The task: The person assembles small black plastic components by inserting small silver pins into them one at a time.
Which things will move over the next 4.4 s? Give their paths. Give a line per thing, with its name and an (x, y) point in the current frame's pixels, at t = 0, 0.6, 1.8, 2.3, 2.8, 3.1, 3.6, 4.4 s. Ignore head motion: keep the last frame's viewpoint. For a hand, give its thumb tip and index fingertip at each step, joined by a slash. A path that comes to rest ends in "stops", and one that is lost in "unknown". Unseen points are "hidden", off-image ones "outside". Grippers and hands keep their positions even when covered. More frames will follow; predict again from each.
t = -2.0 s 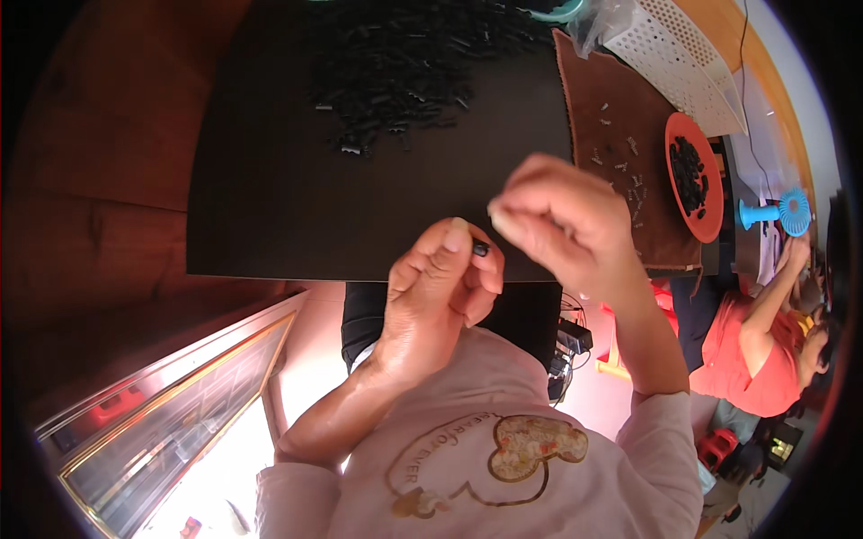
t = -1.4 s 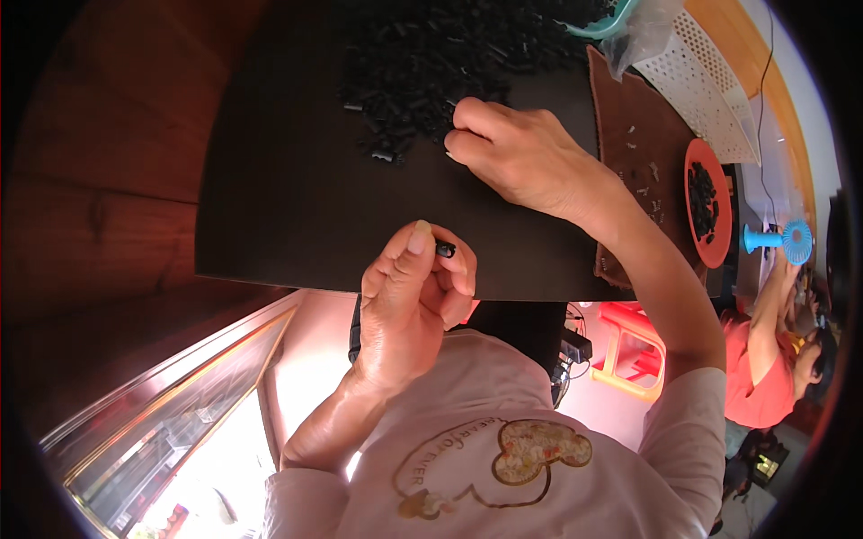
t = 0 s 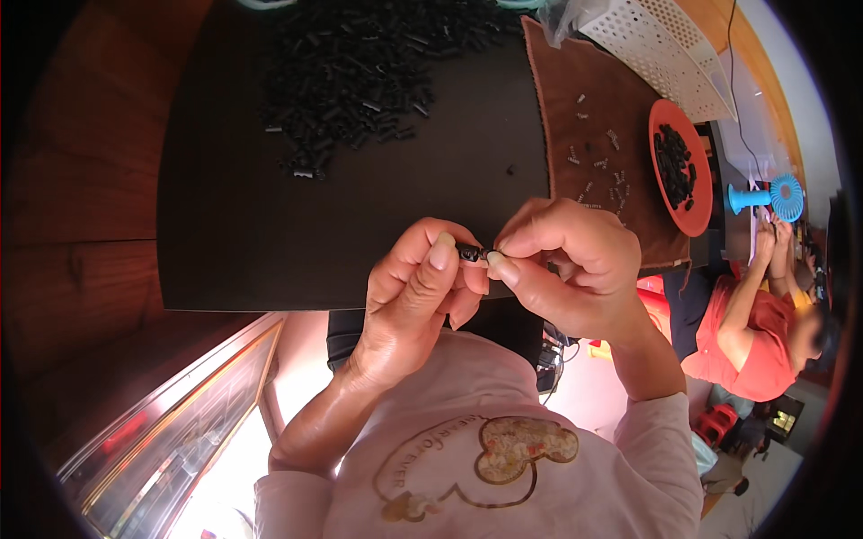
black plastic barrel housing: (467, 252) (475, 260) (534, 316) hidden hidden hidden hidden hidden
black plastic plunger: (485, 253) (492, 265) (534, 329) hidden hidden hidden hidden hidden
black plastic barrel housing: hidden hidden hidden hidden hidden hidden (343, 159) (492, 276)
left hand: (436, 237)/(474, 241) (451, 244)/(484, 263) (526, 278)/(508, 325) (469, 240)/(470, 297) (450, 262)/(455, 314) (419, 270)/(434, 315) (420, 268)/(438, 312) (474, 251)/(499, 260)
right hand: (499, 266)/(508, 254) (503, 274)/(512, 271) (530, 321)/(576, 302) (672, 172)/(685, 188) (458, 163)/(458, 150) (329, 176)/(325, 160) (363, 157)/(366, 147) (510, 275)/(514, 258)

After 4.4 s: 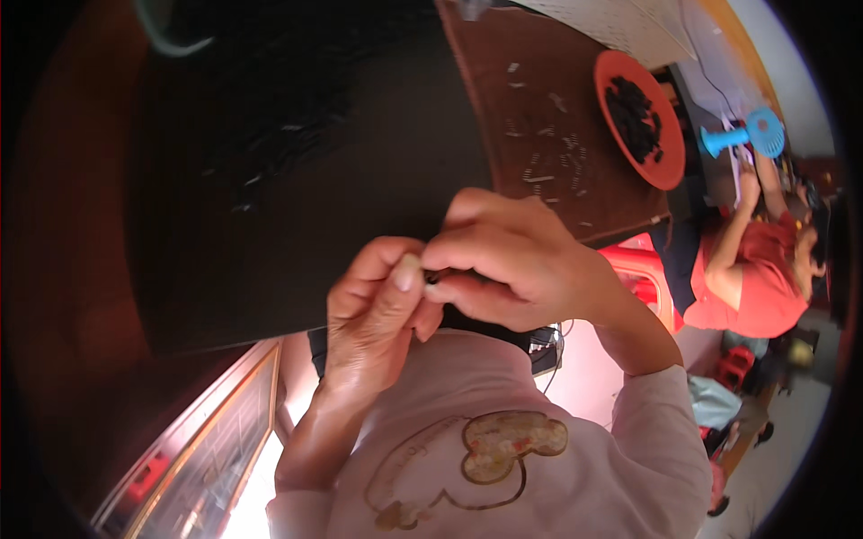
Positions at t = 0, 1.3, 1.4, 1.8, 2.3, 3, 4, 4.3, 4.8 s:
black plastic barrel housing: (430, 276) (398, 262) (389, 261) (354, 265) (333, 260) (364, 247) (419, 247) (420, 258) (427, 260)
black plastic plunger: hidden hidden hidden hidden hidden (393, 216) (433, 247) (434, 257) (441, 263)
small silver spring pin: hidden (402, 264) (392, 262) (360, 266) (338, 260) (369, 247) hidden hidden hidden
left hand: (404, 255)/(438, 258) (360, 242)/(400, 259) (355, 243)/(393, 260) (321, 250)/(354, 258) (297, 246)/(333, 259) (334, 236)/(361, 238) (388, 230)/(417, 240) (389, 242)/(415, 252) (405, 247)/(421, 254)
right hand: (451, 271)/(448, 254) (421, 263)/(407, 251) (410, 262)/(394, 249) (372, 194)/(359, 183) (337, 166)/(333, 160) (403, 215)/(400, 205) (459, 248)/(445, 246) (460, 260)/(448, 258) (463, 266)/(454, 264)

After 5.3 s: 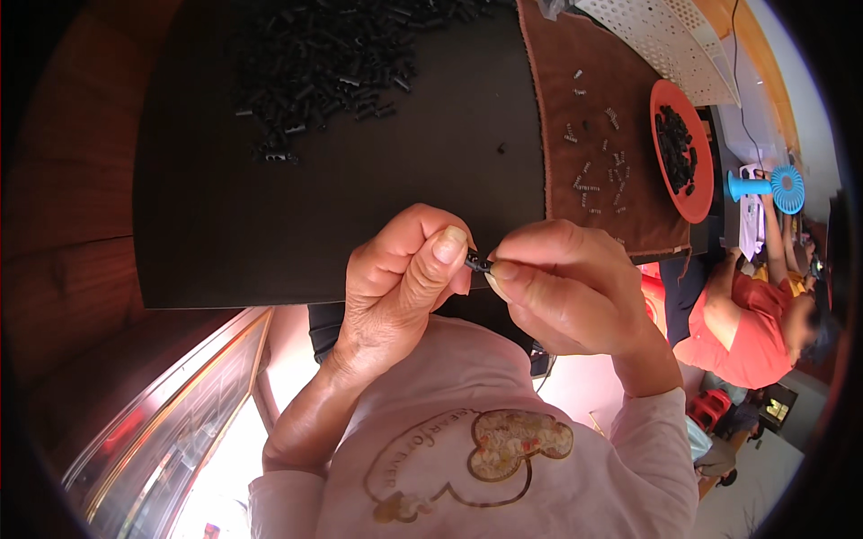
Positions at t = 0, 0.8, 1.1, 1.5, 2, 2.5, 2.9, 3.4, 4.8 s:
black plastic barrel housing: (472, 260) (477, 272) (480, 270) (471, 269) (458, 278) (483, 266) (624, 186) hidden hidden
black plastic plunger: (485, 267) (484, 282) (491, 276) (481, 278) (463, 297) (481, 286) (618, 195) hidden hidden
left hand: (451, 228)/(470, 247) (463, 227)/(476, 254) (473, 242)/(477, 264) (453, 225)/(469, 261) (442, 235)/(456, 261) (418, 217)/(445, 275) (421, 221)/(438, 273) (415, 234)/(433, 279) (452, 290)/(442, 303)
right hand: (497, 268)/(508, 272) (497, 286)/(503, 289) (502, 280)/(506, 285) (491, 288)/(495, 288) (477, 289)/(476, 235) (473, 289)/(498, 247) (608, 198)/(627, 191) (689, 150)/(695, 156) (383, 120)/(385, 108)

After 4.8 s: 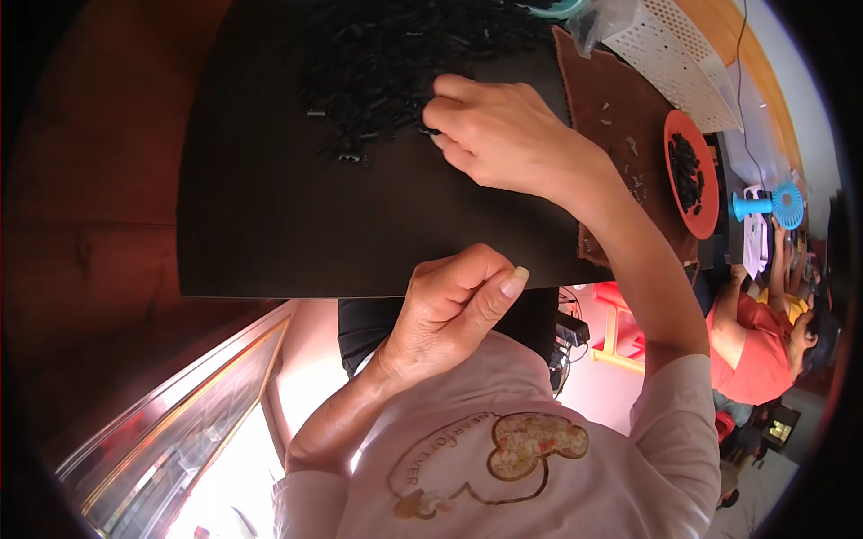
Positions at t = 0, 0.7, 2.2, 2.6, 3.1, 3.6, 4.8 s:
black plastic barrel housing: (430, 131) (422, 143) (536, 241) (532, 240) (532, 241) (534, 237) (500, 231)
small silver spring pin: hidden hidden (592, 162) (592, 162) (593, 162) (599, 162) (502, 234)
left hand: (520, 277)/(505, 292) (509, 270)/(502, 287) (518, 210)/(540, 249) (514, 207)/(537, 248) (513, 207)/(536, 247) (514, 205)/(539, 245) (476, 203)/(504, 227)
right hand: (453, 136)/(455, 126) (446, 150)/(449, 139) (627, 127)/(624, 121) (634, 130)/(633, 131) (621, 167)/(616, 156) (624, 168)/(626, 166) (520, 219)/(533, 211)

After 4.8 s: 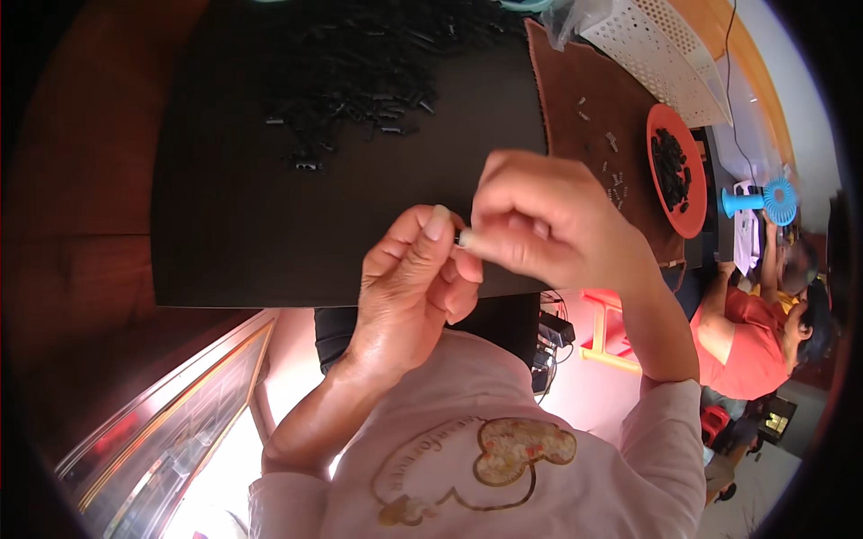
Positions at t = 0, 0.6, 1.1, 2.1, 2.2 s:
black plastic barrel housing: (457, 237) (409, 217) (453, 220) (479, 241) (479, 242)
small silver spring pin: (464, 239) (421, 222) (457, 226) hidden hidden
black plastic plunger: hidden (444, 154) (484, 220) (489, 250) (489, 251)
left hand: (429, 208)/(462, 232) (372, 187)/(415, 222) (418, 192)/(453, 213) (454, 209)/(470, 251) (454, 208)/(471, 251)
right hand: (477, 224)/(493, 215) (455, 162)/(460, 151) (503, 223)/(507, 211) (505, 256)/(508, 249) (504, 256)/(508, 249)

